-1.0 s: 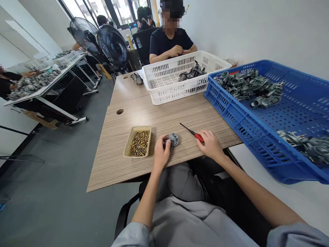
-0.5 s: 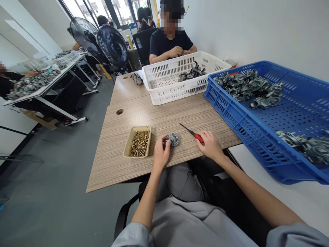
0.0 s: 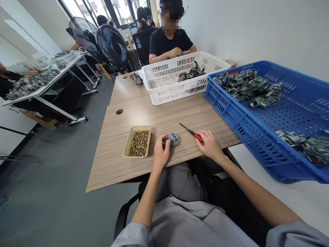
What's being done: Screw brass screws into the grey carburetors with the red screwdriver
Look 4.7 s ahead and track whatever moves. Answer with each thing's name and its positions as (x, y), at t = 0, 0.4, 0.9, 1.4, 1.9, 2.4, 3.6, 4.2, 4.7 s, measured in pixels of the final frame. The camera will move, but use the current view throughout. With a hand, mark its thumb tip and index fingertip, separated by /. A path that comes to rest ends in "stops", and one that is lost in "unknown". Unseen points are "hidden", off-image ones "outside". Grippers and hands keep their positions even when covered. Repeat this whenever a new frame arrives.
left hand: (169, 140)/(168, 136) (169, 140)/(168, 135) (169, 140)/(168, 136) (169, 140)/(168, 136) (169, 140)/(169, 135) (169, 140)/(169, 136) (172, 142)/(168, 135) (172, 141)/(169, 135) (160, 137)/(162, 137)
right hand: (197, 139)/(195, 136) (197, 139)/(195, 136) (197, 139)/(195, 136) (197, 139)/(195, 135) (197, 139)/(195, 135) (197, 139)/(195, 135) (201, 132)/(199, 135) (203, 132)/(204, 135) (204, 129)/(206, 136)

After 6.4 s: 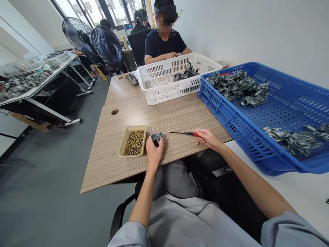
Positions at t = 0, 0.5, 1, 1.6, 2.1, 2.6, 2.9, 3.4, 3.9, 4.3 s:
red-handled screwdriver: (190, 134) (188, 138) stops
right hand: (195, 131)/(197, 137) (192, 134)/(193, 140) (192, 135)/(193, 140) (192, 134)/(193, 140) (191, 135)/(193, 141) (190, 136)/(192, 142) stops

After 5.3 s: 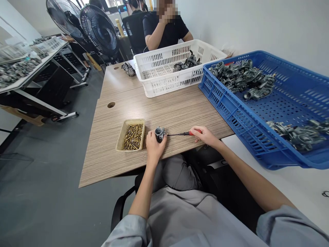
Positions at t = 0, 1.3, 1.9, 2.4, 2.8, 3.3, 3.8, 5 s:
right hand: (190, 131)/(191, 136) (189, 131)/(190, 136) (189, 132)/(190, 136) (189, 132)/(190, 136) (188, 132)/(190, 136) (188, 133)/(190, 137) (189, 130)/(190, 136) (192, 128)/(199, 136)

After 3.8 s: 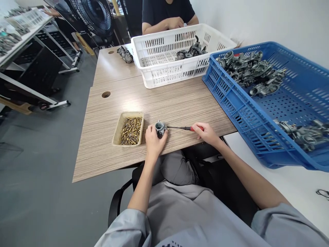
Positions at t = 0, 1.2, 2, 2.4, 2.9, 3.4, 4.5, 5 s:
right hand: (192, 126)/(192, 132) (196, 124)/(201, 132) (196, 124)/(201, 132) (196, 124)/(202, 132) (196, 124)/(200, 132) (196, 124)/(200, 132) (194, 125)/(196, 132) (194, 125)/(196, 132)

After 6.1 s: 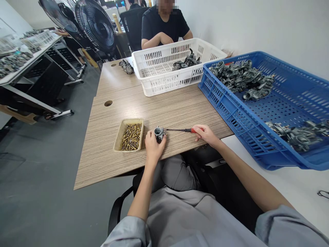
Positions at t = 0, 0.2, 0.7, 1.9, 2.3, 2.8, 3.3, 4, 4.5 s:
right hand: (192, 127)/(195, 134) (192, 127)/(196, 134) (192, 127)/(196, 134) (189, 131)/(191, 136) stops

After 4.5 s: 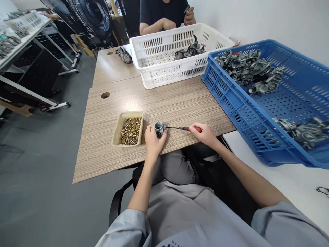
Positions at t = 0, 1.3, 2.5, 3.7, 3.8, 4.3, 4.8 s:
right hand: (190, 127)/(191, 133) (190, 127)/(191, 132) (193, 124)/(195, 130) (194, 124)/(200, 131) (194, 124)/(199, 131) (195, 122)/(198, 131) (195, 121)/(194, 132)

